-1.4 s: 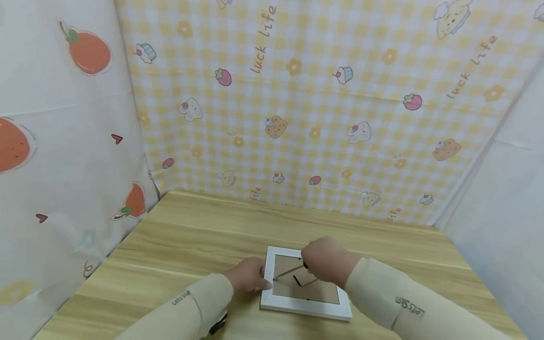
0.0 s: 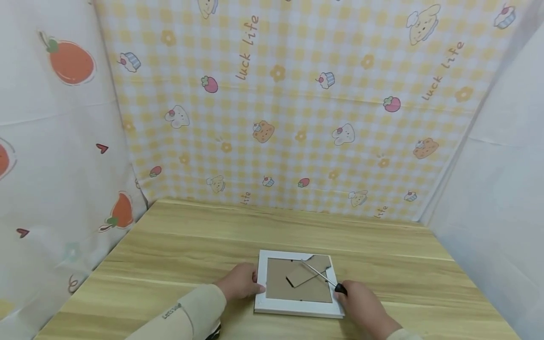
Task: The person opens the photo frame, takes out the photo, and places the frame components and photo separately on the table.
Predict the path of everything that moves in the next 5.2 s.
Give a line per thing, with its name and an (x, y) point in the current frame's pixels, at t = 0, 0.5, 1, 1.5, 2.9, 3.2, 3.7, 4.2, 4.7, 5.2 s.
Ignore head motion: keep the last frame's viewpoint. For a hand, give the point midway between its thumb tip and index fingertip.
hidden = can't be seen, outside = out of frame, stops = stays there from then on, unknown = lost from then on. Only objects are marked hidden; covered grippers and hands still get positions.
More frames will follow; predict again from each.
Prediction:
black-handled screwdriver: (326, 279) (325, 277) (324, 273) (323, 268) (323, 266) (329, 263) (332, 277) stops
left hand: (256, 291) (258, 293) (259, 295) (262, 294) (265, 298) (258, 288) (252, 263) (257, 265) (256, 266) (255, 270)
right hand: (337, 298) (335, 295) (335, 290) (334, 284) (334, 281) (338, 279) (344, 294) (342, 295) (341, 294) (341, 290)

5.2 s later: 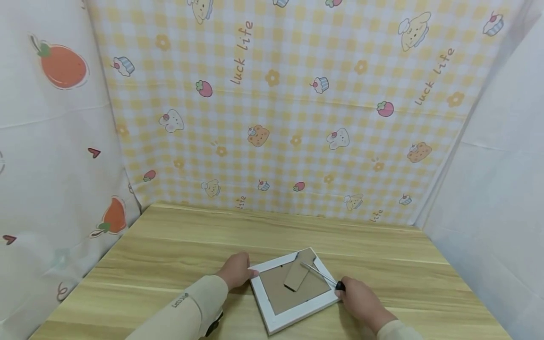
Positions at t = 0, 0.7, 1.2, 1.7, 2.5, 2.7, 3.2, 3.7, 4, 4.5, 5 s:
black-handled screwdriver: (326, 278) (326, 274) (326, 270) (326, 267) (329, 264) (327, 275) (323, 278) (321, 276) (321, 275) (320, 270) (320, 269)
left hand: (249, 274) (249, 279) (249, 284) (250, 288) (253, 279) (256, 274) (263, 275) (264, 276) (264, 277) (264, 280) (264, 283)
right hand: (336, 294) (336, 289) (335, 285) (335, 282) (340, 281) (336, 292) (332, 298) (331, 297) (331, 295) (330, 290) (330, 286)

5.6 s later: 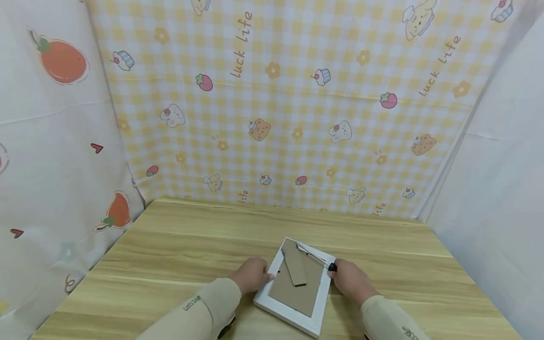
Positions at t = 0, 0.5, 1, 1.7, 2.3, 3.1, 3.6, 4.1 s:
black-handled screwdriver: (320, 259) (318, 257) (320, 269) (315, 279) (315, 277) (312, 272) stops
right hand: (329, 275) (329, 274) (330, 287) (326, 298) (325, 295) (322, 289) stops

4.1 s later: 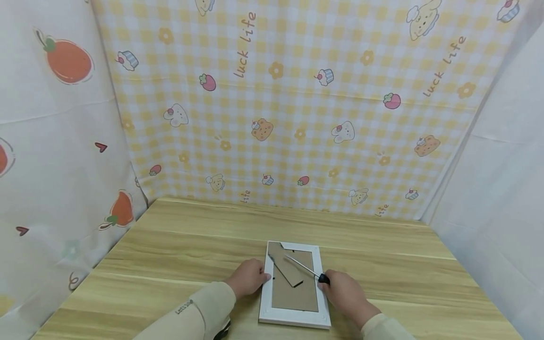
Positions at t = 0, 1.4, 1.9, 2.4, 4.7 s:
black-handled screwdriver: (310, 271) (308, 281) (305, 279) (303, 276) (294, 270)
right hand: (319, 288) (323, 294) (319, 292) (318, 286) (314, 275)

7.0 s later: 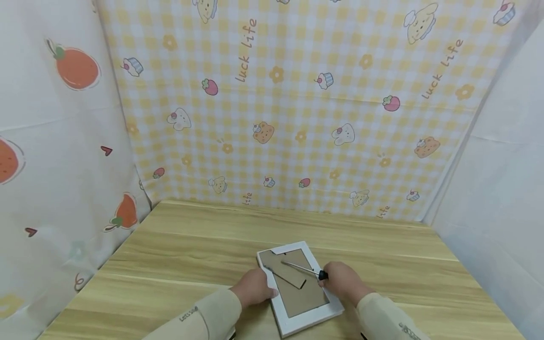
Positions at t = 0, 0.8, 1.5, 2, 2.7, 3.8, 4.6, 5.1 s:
black-handled screwdriver: (309, 271) (314, 269) (319, 284) (324, 289) (325, 286) (324, 277) (325, 272) (326, 270)
left hand: (267, 295) (265, 293) (252, 266) (253, 260) (253, 260) (249, 268) (247, 275) (247, 275)
right hand: (322, 285) (328, 287) (334, 302) (337, 308) (336, 304) (336, 294) (335, 287) (337, 286)

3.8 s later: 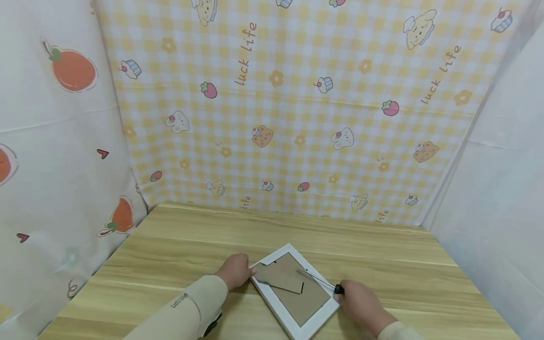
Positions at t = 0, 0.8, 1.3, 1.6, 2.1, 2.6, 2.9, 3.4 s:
left hand: (247, 273) (246, 280) (246, 281) (248, 272) (257, 267) (259, 267) (258, 269) (256, 272)
right hand: (336, 300) (335, 292) (336, 291) (339, 292) (336, 311) (332, 309) stops

